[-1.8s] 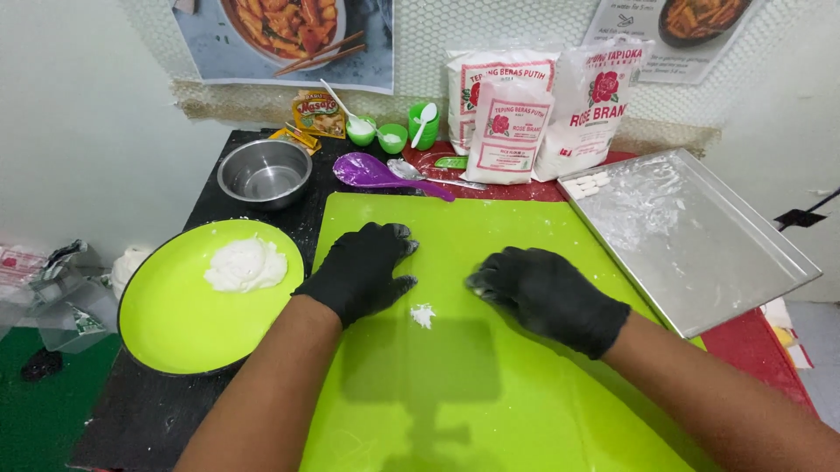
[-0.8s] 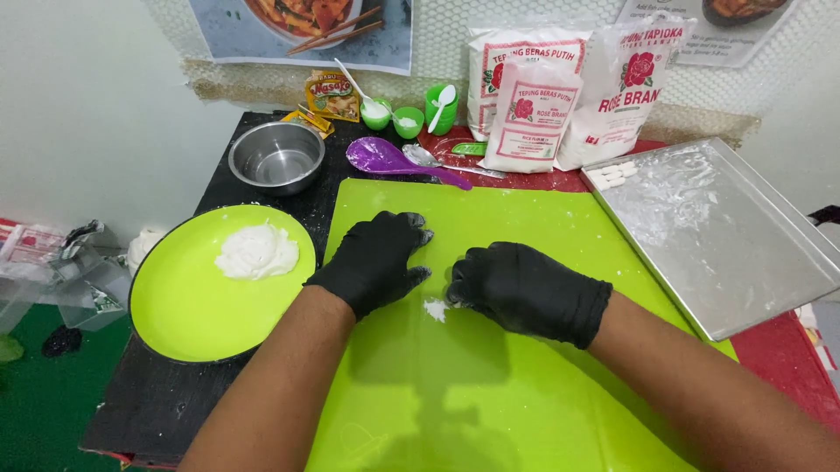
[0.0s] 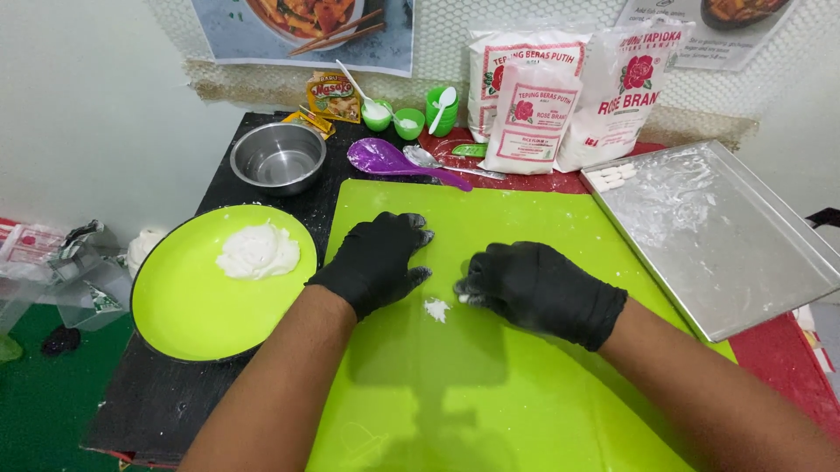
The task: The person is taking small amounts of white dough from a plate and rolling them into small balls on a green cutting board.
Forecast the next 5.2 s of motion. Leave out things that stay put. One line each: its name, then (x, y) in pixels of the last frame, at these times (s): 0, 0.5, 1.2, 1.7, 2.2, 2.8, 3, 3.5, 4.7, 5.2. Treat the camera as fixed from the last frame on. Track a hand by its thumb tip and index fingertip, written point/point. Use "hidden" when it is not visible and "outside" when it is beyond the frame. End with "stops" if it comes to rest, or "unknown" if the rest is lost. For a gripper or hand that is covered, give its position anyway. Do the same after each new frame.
small piece of white dough: (463, 298) hidden hidden (505, 278) (526, 254) (530, 280) (532, 290) (535, 316) (543, 276) (529, 309)
right hand: (464, 298)/(476, 296) (460, 310)/(472, 309) (505, 260)/(512, 256) (501, 289)/(509, 268) (529, 261)/(532, 256) (548, 292)/(548, 285) (539, 292)/(540, 288) (527, 321)/(535, 311) (542, 279)/(534, 270) (518, 317)/(524, 304)

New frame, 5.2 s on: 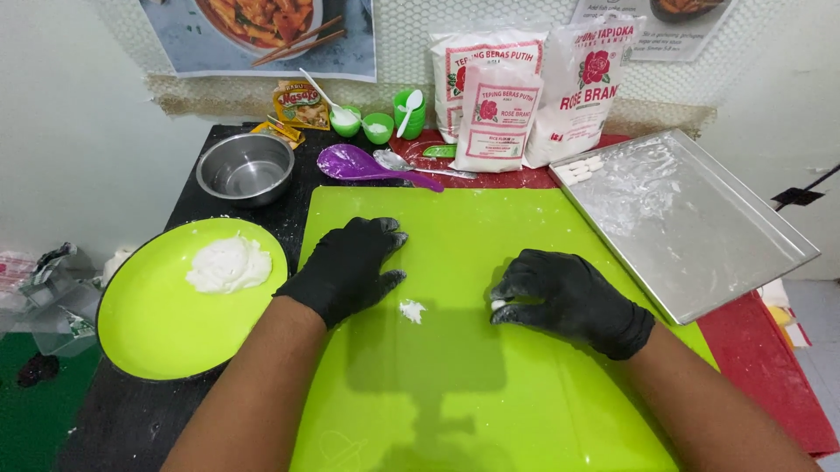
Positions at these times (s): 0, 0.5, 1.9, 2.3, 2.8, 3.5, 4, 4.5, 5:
small piece of white dough: (499, 305) (479, 302) hidden hidden hidden hidden hidden (457, 279) (495, 317)
right hand: (489, 314)/(495, 300) (512, 341)/(493, 259) (447, 329)/(439, 257) (462, 348)/(447, 274) (508, 405)/(493, 315) (467, 344)/(447, 277) (504, 399)/(484, 319) (449, 315)/(434, 248) (524, 409)/(504, 315)

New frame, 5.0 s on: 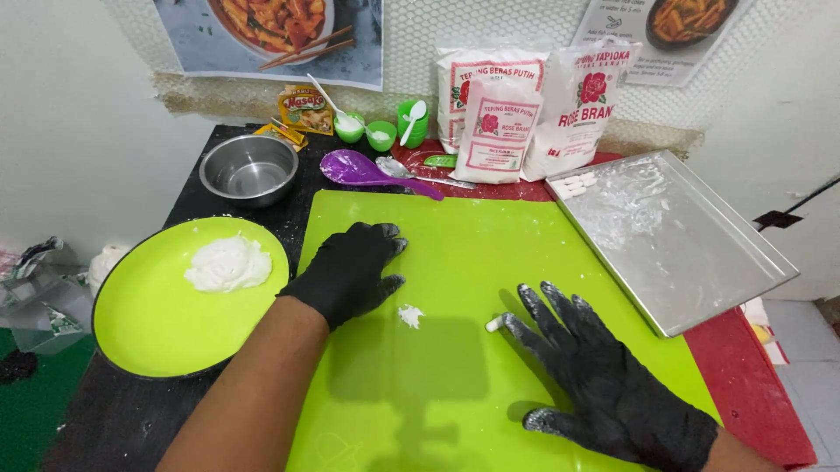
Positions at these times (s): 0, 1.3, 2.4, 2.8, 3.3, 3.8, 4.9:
small piece of white dough: (495, 324) (466, 281) (505, 334) (470, 295) (473, 299) (476, 302) (480, 316)
right hand: (521, 415)/(504, 322) (457, 298)/(479, 279) (522, 399)/(514, 324) (449, 321)/(441, 250) (475, 368)/(458, 292) (483, 355)/(466, 286) (497, 385)/(481, 305)

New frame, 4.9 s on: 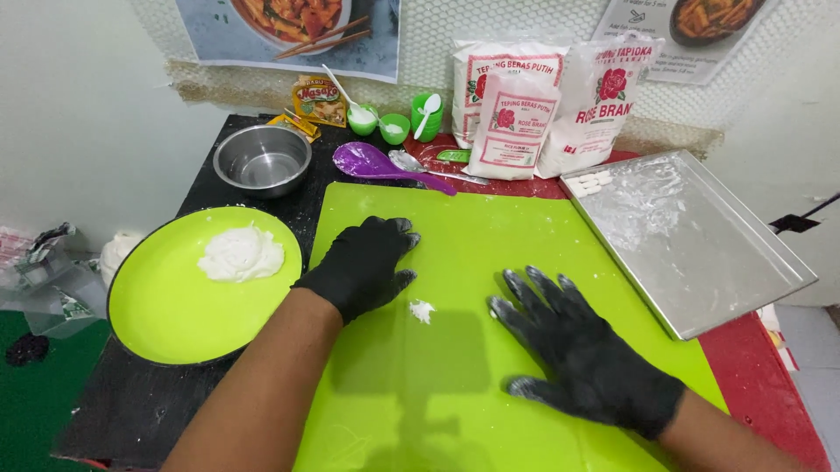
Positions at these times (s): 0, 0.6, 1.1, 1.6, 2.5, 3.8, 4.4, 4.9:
small piece of white dough: (493, 313) (499, 314) (503, 314) (467, 270) hidden hidden hidden hidden
right hand: (509, 383)/(495, 303) (463, 330)/(449, 266) (518, 381)/(504, 303) (447, 286)/(440, 223) (509, 335)/(480, 318) (619, 185)/(629, 178) stops

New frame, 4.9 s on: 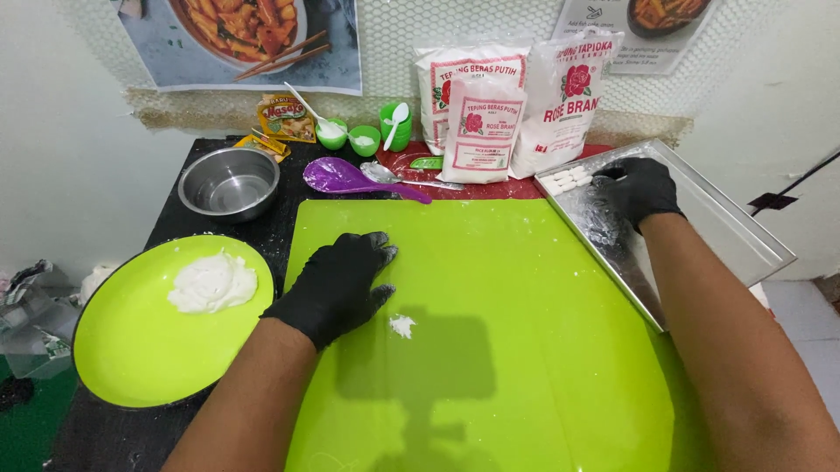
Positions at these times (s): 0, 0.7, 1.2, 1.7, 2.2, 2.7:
lime green plate with dough lump: (173, 321) (173, 321) (173, 321) (173, 321) (152, 296) (445, 237)
left hand: (392, 285)/(392, 250) (387, 280)/(393, 252) (389, 280)/(391, 252) (391, 274)/(390, 245) (396, 256)/(391, 228) (387, 229)/(378, 204)
right hand: (600, 180)/(602, 173) (572, 170)/(575, 156) (492, 305)/(492, 287) (279, 238)/(271, 209) (245, 229)/(258, 224) (514, 212)/(519, 205)

